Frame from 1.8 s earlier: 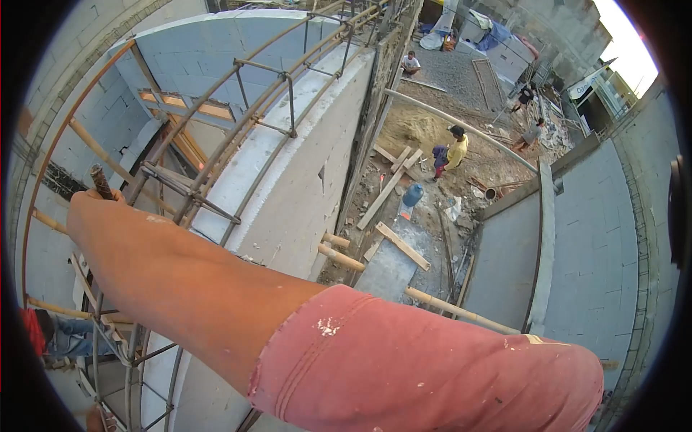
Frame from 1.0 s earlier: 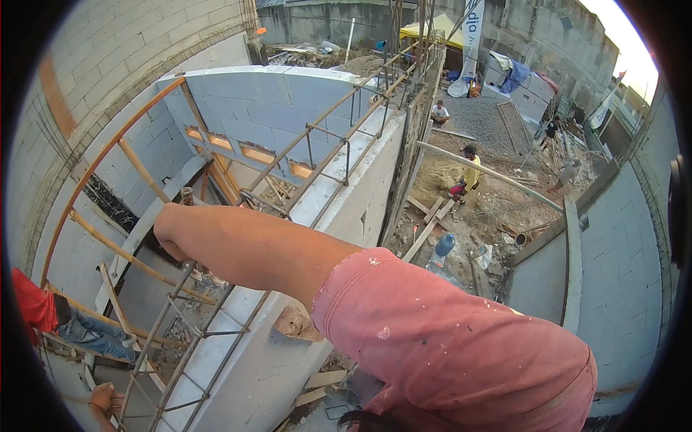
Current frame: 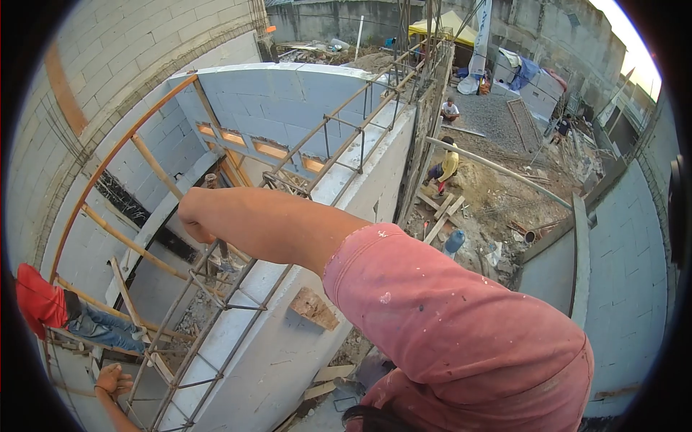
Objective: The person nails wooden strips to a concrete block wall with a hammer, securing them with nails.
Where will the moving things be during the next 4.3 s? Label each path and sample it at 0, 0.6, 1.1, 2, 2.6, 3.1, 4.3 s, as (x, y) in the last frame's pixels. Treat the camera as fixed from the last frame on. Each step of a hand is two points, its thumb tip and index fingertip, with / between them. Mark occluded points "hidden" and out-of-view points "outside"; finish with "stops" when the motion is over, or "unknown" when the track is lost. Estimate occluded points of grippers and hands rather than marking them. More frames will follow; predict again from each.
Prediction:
claw hammer with metal head: (223, 248) (221, 247) (221, 248) (211, 258) (212, 262) stops
left hand: (115, 366)/(117, 365) (116, 365)/(118, 363) (116, 365)/(119, 362) (119, 366)/(122, 367) (122, 367)/(125, 369) (124, 368)/(131, 373) (123, 367)/(130, 374)
right hand: (213, 236)/(210, 231) (212, 237)/(210, 232) (216, 240)/(210, 231) (214, 250)/(219, 233) (213, 249)/(219, 234) (212, 251)/(218, 229) (213, 257)/(218, 231)

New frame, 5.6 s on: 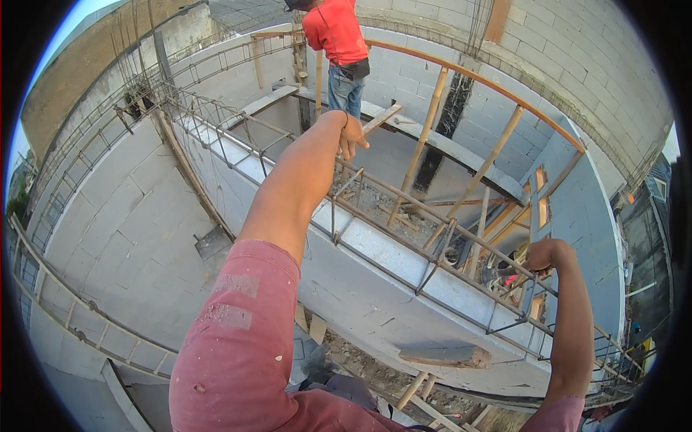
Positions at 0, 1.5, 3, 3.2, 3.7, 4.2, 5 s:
claw hammer with metal head: (512, 265) (511, 270) (513, 271) (513, 272) (512, 273) (526, 271) (386, 91)
left hand: (362, 149)/(352, 152) (363, 147)/(356, 147) (362, 150)/(350, 154) (364, 151)/(348, 156) (370, 155)/(356, 153) (389, 85)/(394, 81) (149, 260)/(151, 260)
right hand: (522, 271)/(538, 277) (521, 272)/(535, 277) (522, 272)/(538, 276) (520, 273)/(539, 275) (524, 275)/(539, 274) (539, 277)/(547, 274) (408, 101)/(411, 95)

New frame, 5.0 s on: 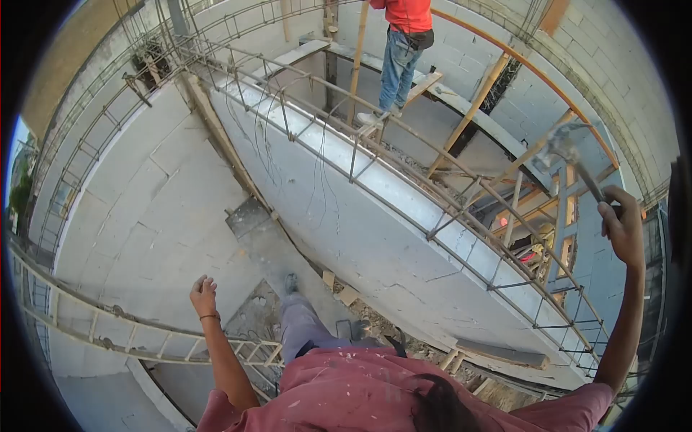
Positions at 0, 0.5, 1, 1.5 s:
claw hammer with metal head: (582, 173) (435, 156) (341, 65) (335, 96)
left hand: (205, 283)/(206, 279) (211, 264)/(211, 260) (229, 179)/(232, 179) (253, 122)/(257, 107)
right hand: (604, 207)/(603, 197) (460, 165)/(464, 157) (318, 89)/(324, 73) (328, 103)/(336, 84)

